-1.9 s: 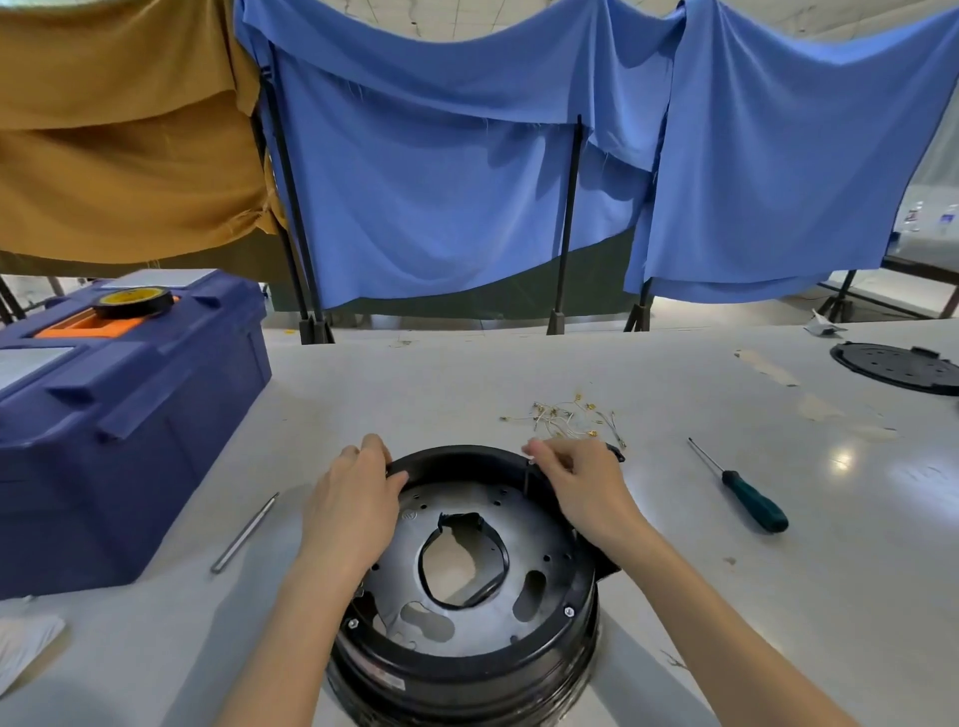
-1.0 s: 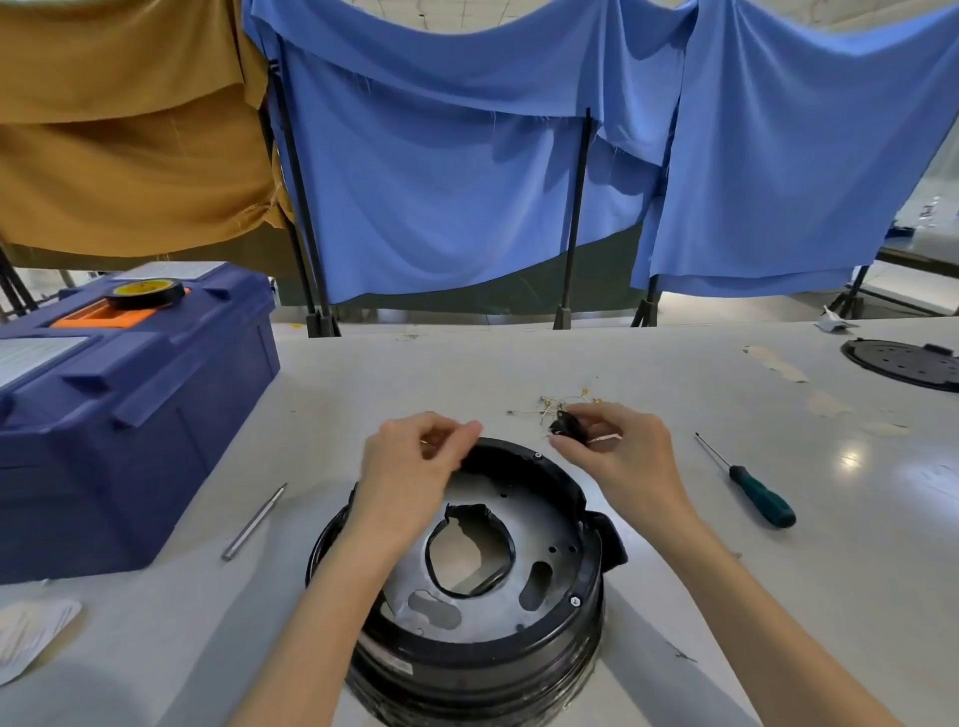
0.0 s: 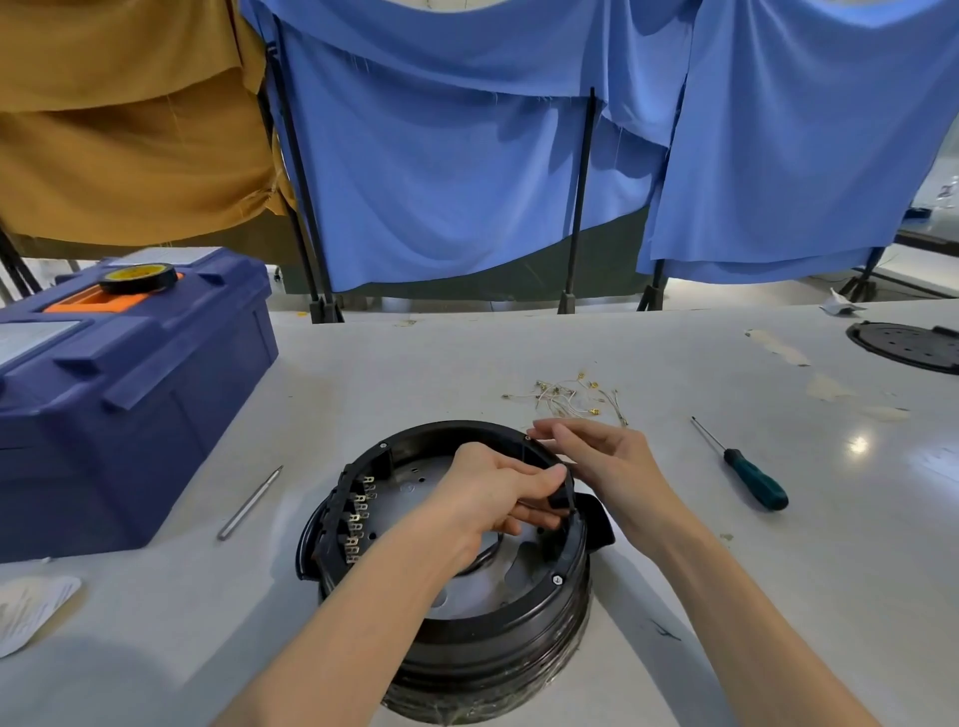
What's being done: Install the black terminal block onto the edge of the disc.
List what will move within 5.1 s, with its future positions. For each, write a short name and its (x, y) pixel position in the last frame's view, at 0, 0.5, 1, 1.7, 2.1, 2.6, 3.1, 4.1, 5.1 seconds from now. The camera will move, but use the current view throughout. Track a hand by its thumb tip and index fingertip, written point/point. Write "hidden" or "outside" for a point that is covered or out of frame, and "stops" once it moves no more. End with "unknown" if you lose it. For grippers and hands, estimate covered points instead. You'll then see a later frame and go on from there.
round black appliance base: (454, 558) (455, 559) (454, 562) (454, 562) (454, 562) (453, 562) (453, 561) (452, 561) (493, 552)
black terminal block: (560, 493) (568, 496) (567, 498) (568, 502) (569, 503) (569, 504) (566, 508) (563, 515) (623, 491)
left hand: (567, 471)/(561, 484) (574, 471)/(563, 484) (573, 473)/(564, 485) (573, 475)/(567, 484) (573, 478)/(563, 484) (569, 476)/(563, 493) (568, 483)/(557, 501) (567, 494)/(543, 504) (424, 451)/(410, 447)
right hand: (554, 429)/(536, 427) (560, 455)/(536, 438) (560, 459)/(536, 443) (563, 465)/(537, 447) (561, 468)/(540, 457) (557, 470)/(539, 467) (559, 484)/(533, 448) (557, 493)/(536, 457) (577, 486)/(549, 436)

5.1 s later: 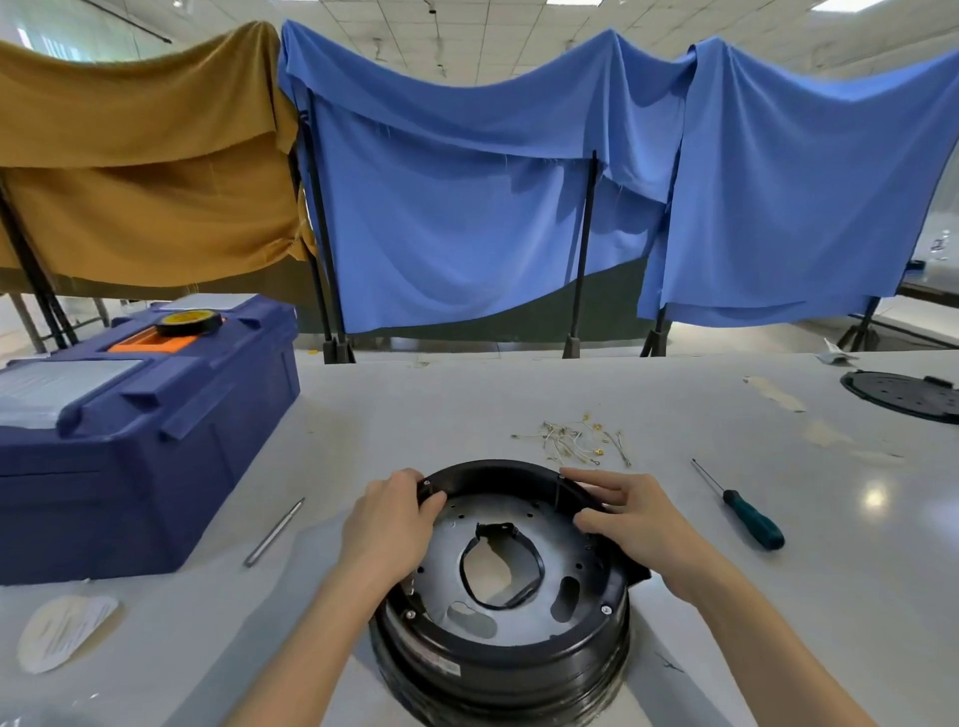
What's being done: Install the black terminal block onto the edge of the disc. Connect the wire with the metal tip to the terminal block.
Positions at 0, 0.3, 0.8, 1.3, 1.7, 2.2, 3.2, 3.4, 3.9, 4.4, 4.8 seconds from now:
round black appliance base: (502, 585) (535, 579) (533, 572) (531, 574) (528, 571) (528, 571) (527, 580) stops
white wire with metal tips: hidden (614, 441) (611, 438) (653, 438) (579, 439) (548, 467) (552, 519) stops
left hand: (439, 485)/(425, 482) (463, 468)/(449, 474) (465, 462)/(460, 471) (464, 465)/(459, 471) (527, 462)/(519, 403) (535, 469)/(545, 476) (599, 523)/(599, 532) stops
right hand: (581, 522)/(555, 473) (595, 490)/(582, 476) (630, 464)/(633, 475) (683, 445)/(680, 462) (571, 438)/(572, 448) (560, 468)/(557, 475) (590, 458)/(583, 489) (590, 461)/(579, 482) (590, 459)/(582, 486) stops

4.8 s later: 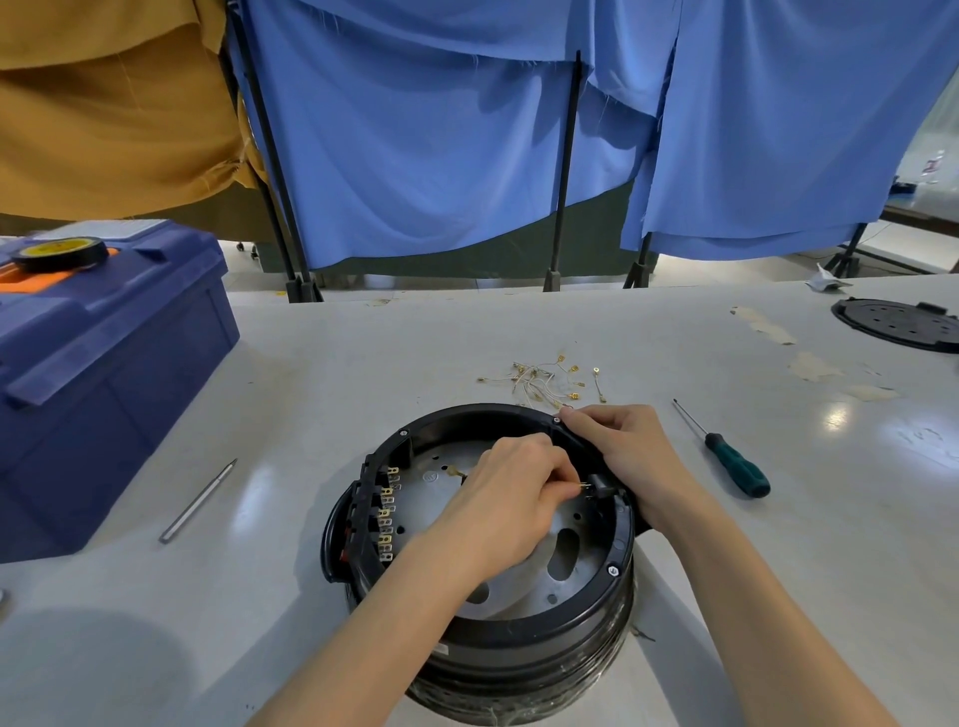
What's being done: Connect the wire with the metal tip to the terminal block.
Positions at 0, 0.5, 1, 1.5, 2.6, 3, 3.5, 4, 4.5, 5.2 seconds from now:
round black appliance base: (489, 544) (488, 545) (486, 544) (484, 546) (450, 541) (448, 541) (445, 542) (445, 542) (446, 550) (445, 552)
white wire with metal tips: (518, 478) (521, 481) (521, 483) (522, 486) (501, 489) stops
white wire with metal tips: (598, 385) (598, 385) (598, 385) (598, 385) (597, 383) (617, 387) (503, 433) (481, 455) (502, 513) (516, 507)
left hand: (576, 476)/(576, 484) (581, 477)/(572, 486) (584, 473)/(561, 469) (580, 478)/(562, 490) (482, 414)/(495, 389) (485, 415)/(496, 389) (501, 416)/(511, 417) (506, 444)/(514, 446) (542, 502)/(538, 510) (538, 491)/(546, 484)
right hand: (560, 406)/(554, 438) (559, 407)/(574, 441) (559, 410)/(586, 449) (558, 411)/(586, 448) (607, 394)/(604, 408) (632, 386)/(631, 393) (509, 429)/(510, 424) (530, 423)/(519, 417) stops

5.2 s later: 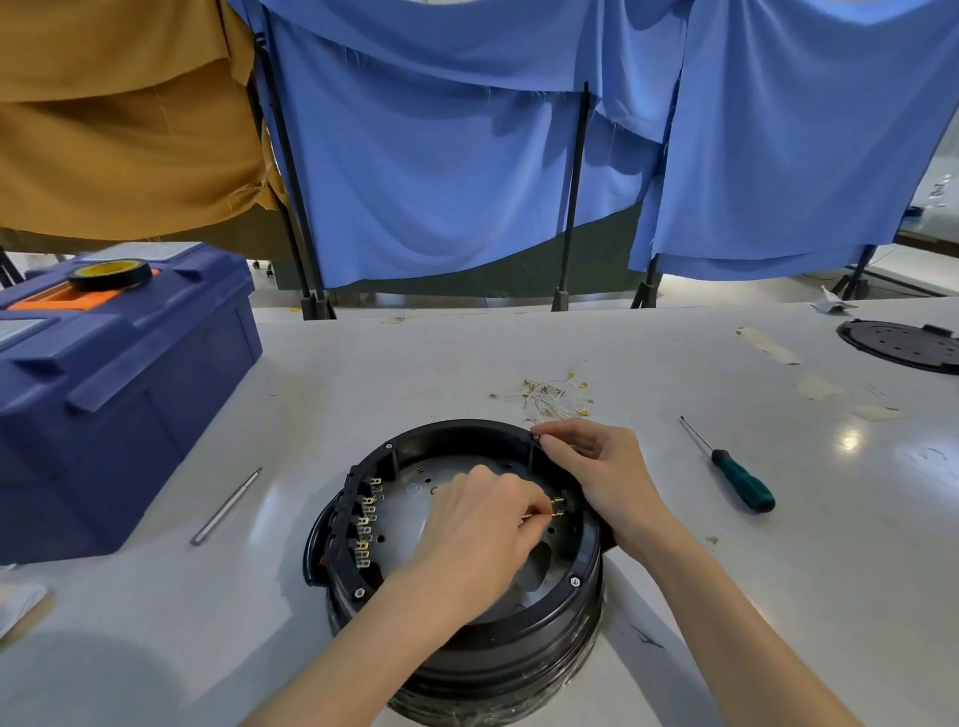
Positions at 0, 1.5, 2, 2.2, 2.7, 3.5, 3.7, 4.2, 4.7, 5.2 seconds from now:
round black appliance base: (462, 558) (462, 560) (463, 562) (466, 560) (457, 565) (445, 550) stops
white wire with metal tips: (529, 516) (546, 511) (550, 511) (553, 509) (516, 520) (515, 518) (516, 512) stops
left hand: (550, 500)/(557, 494) (542, 496)/(542, 494) (537, 500)/(533, 497) (545, 497)/(536, 491) (534, 530)/(490, 493) (530, 517)/(528, 526) (521, 512)/(524, 522) (523, 512)/(524, 517) (527, 528)/(523, 515) (529, 512)/(529, 519)

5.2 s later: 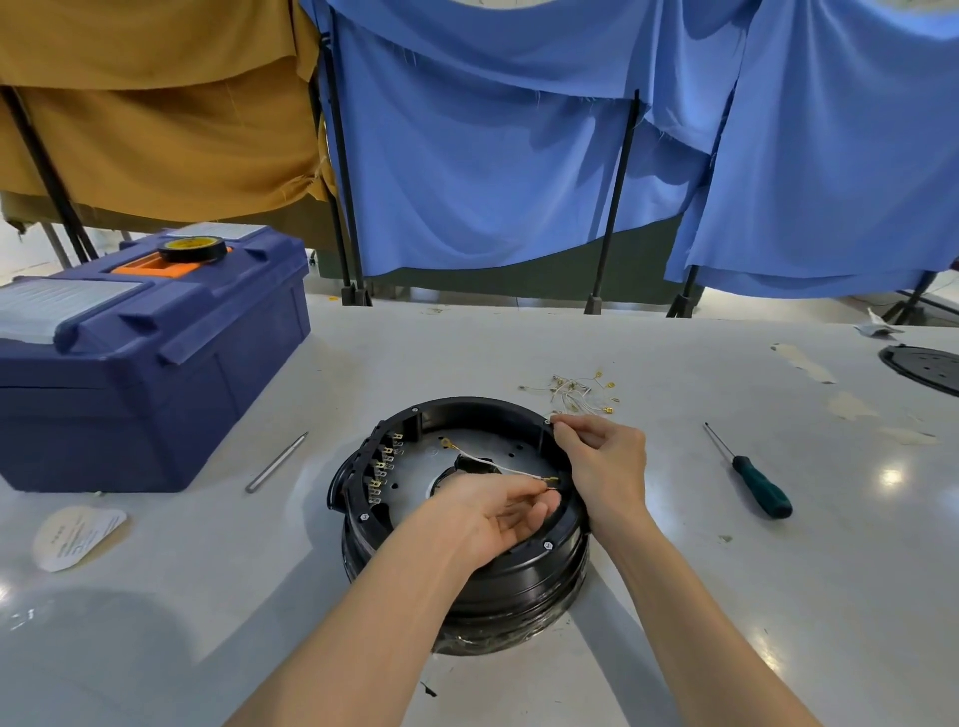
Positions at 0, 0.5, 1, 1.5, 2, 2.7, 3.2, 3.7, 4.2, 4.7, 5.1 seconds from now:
round black appliance base: (465, 519) (465, 516) (465, 519) (471, 515) (520, 529) stops
white wire with metal tips: (539, 487) (542, 488) (528, 486) (561, 506) stops
white wire with metal tips: hidden hidden hidden hidden hidden (580, 396) (608, 339) (622, 329) (595, 351) (575, 376) (543, 389)
tangled bunch of white wires: hidden hidden hidden hidden (578, 389) (578, 389) (587, 330) (527, 329) (488, 377) (455, 383) (453, 397)
left hand: (550, 491)/(550, 497) (556, 499)/(549, 492) (532, 487)/(540, 496) (480, 441)/(461, 476) (454, 423)/(444, 404) (468, 413)/(462, 418) (467, 413)/(463, 417) (481, 406)/(464, 397) (473, 397)/(486, 391) (417, 394)/(420, 373) (565, 378)/(581, 358)
right hand: (559, 428)/(549, 418) (561, 427)/(549, 416) (560, 428)/(551, 419) (548, 447)/(549, 422) (590, 462)/(591, 442) (553, 424)/(551, 420) (614, 338)/(609, 336) (612, 327)/(610, 328) (582, 359)/(573, 341) (568, 367)/(555, 377) (535, 391)/(525, 381)

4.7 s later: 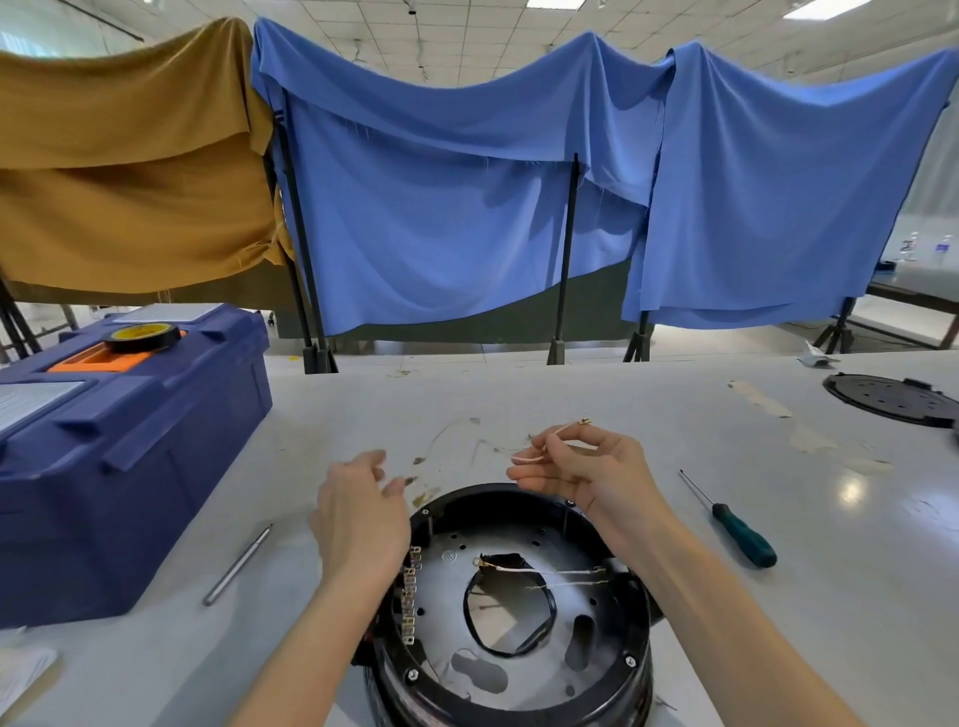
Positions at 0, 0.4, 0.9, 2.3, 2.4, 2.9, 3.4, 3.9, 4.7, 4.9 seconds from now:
round black appliance base: (508, 619) (508, 619) (508, 619) (507, 623) (507, 624) (507, 625) (508, 625) (506, 626) (568, 609) (566, 610)
white wire with metal tips: (551, 447) (521, 466) (558, 453) (566, 573) (567, 574) (562, 584) (554, 588) (558, 584) (590, 559) (590, 559)
tangled bunch of white wires: (430, 465) (429, 487) (427, 531) (427, 531) (427, 531) (427, 531) (427, 531) (427, 531) (468, 533) (471, 538)
left hand: (390, 478)/(392, 454) (543, 455)/(557, 434) (549, 462)/(558, 462) (582, 565)/(586, 573) (584, 565)/(589, 573) (582, 571)/(584, 582) (574, 568)/(573, 585) (553, 549)/(578, 570) (453, 526)/(462, 518) (453, 550)/(469, 524)
right hand: (543, 438)/(532, 449) (513, 468)/(502, 458) (584, 440)/(573, 441) (564, 495)/(555, 501) (564, 494)/(555, 501) (562, 493)/(553, 500) (561, 497)/(555, 502) (559, 496)/(554, 503) (595, 500)/(592, 486) (598, 462)/(590, 457)

